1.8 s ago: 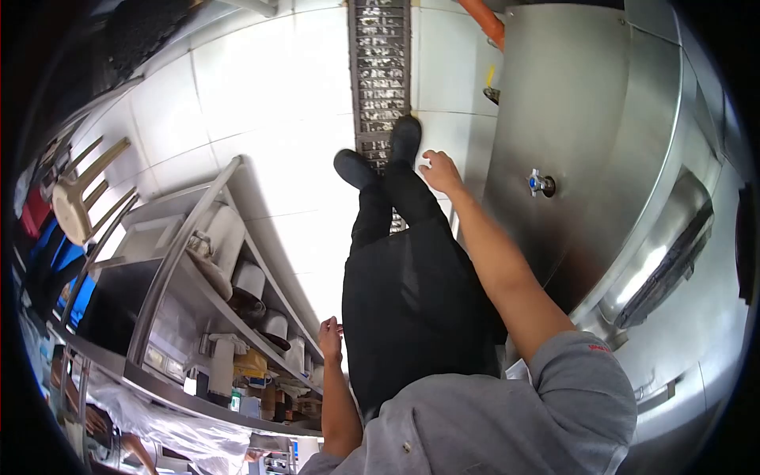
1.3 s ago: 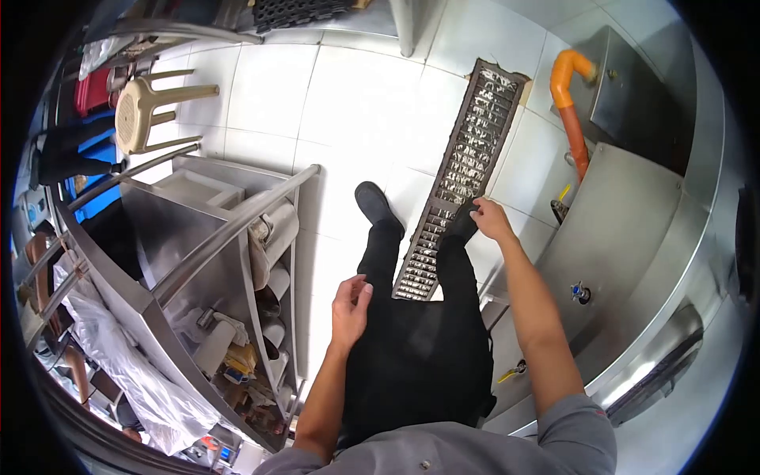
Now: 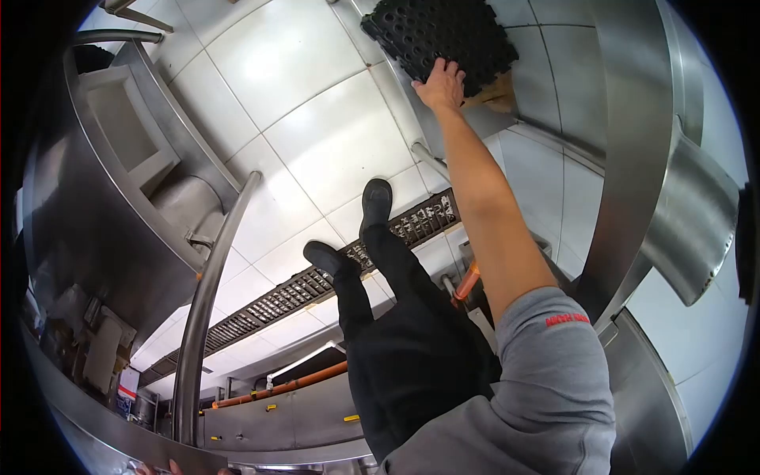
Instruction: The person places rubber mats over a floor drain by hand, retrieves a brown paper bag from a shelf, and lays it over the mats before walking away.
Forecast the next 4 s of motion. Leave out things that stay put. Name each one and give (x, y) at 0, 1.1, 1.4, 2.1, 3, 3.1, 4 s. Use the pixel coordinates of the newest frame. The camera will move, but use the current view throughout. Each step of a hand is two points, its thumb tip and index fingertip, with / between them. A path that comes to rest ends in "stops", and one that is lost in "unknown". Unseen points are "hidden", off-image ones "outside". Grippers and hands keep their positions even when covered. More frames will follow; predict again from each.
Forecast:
black perforated rubber mat: (437, 38) (358, 180) (311, 254) (313, 298) stops
black perforated rubber mat: hidden (448, 67) (448, 67) (448, 67) (393, 84) (369, 122) (319, 327)
left hand: (223, 473)/(169, 458) (205, 468)/(167, 460) (204, 468)/(174, 468) (194, 468)/(161, 460) (189, 462)/(151, 449) (187, 464)/(153, 450) (271, 429)/(262, 432)
right hand: (420, 84)/(438, 63) (374, 251)/(371, 225) (357, 302)/(341, 273) (400, 134)/(408, 114) (394, 117)/(405, 93) (383, 151)/(391, 127) (361, 318)/(352, 294)

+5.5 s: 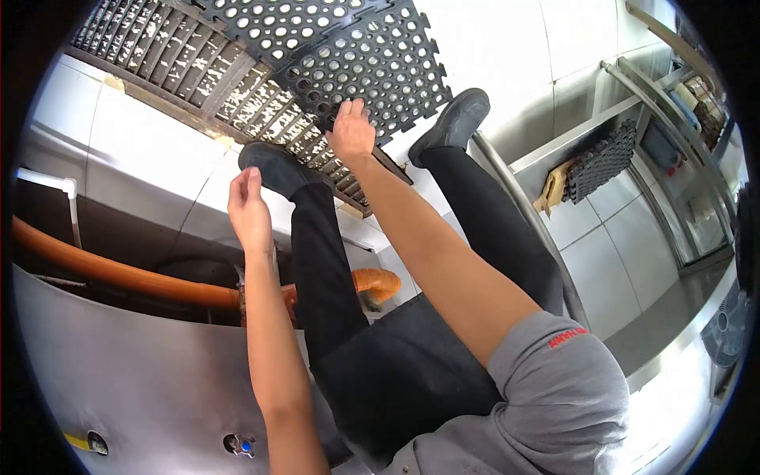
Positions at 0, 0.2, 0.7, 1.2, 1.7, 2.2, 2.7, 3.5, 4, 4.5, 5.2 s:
left hand: (254, 171)/(255, 172) (242, 184)/(244, 185) (247, 157)/(248, 159) (262, 156)/(259, 156) (255, 186)/(252, 186) (253, 300)/(257, 287) (247, 368)/(256, 356) (246, 378)/(248, 361) unknown
right hand: (329, 133)/(347, 110) (331, 128)/(346, 109) (336, 127)/(353, 106) (330, 129)/(348, 106) (340, 133)/(352, 107) (577, 130)/(595, 102) (587, 99)/(592, 69) (616, 198)/(626, 171) (575, 245)/(588, 221) (608, 326)/(622, 296) (606, 329)/(621, 300)

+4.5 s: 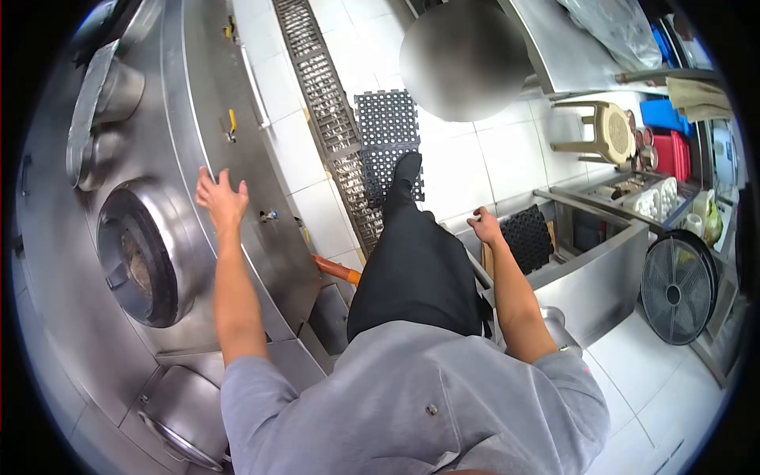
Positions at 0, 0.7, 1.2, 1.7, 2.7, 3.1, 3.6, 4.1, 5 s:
left hand: (240, 185)/(225, 171) (238, 183)/(226, 168) (240, 183)/(227, 172) (241, 185)/(230, 173) (238, 180)/(221, 170) (240, 187)/(227, 182) (236, 187)/(227, 183) (235, 188)/(225, 184) (232, 187)/(194, 178)
right hand: (467, 220)/(476, 214) (463, 216)/(472, 211) (467, 247)/(475, 242) (463, 236)/(470, 231) (453, 242)/(460, 233) (471, 206)/(482, 202) (468, 237)/(480, 234) (474, 227)/(478, 227) (508, 224)/(519, 229)

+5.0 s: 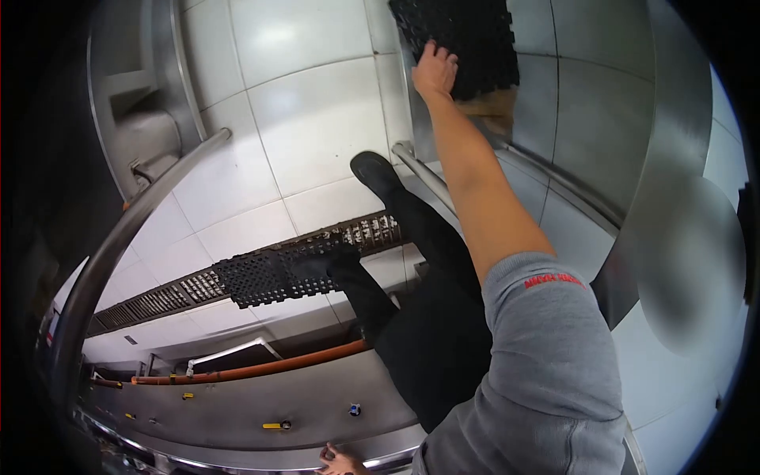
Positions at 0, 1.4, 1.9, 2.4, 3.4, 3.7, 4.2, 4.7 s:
black perforated rubber mat: (457, 39) hidden hidden hidden (227, 222) stops

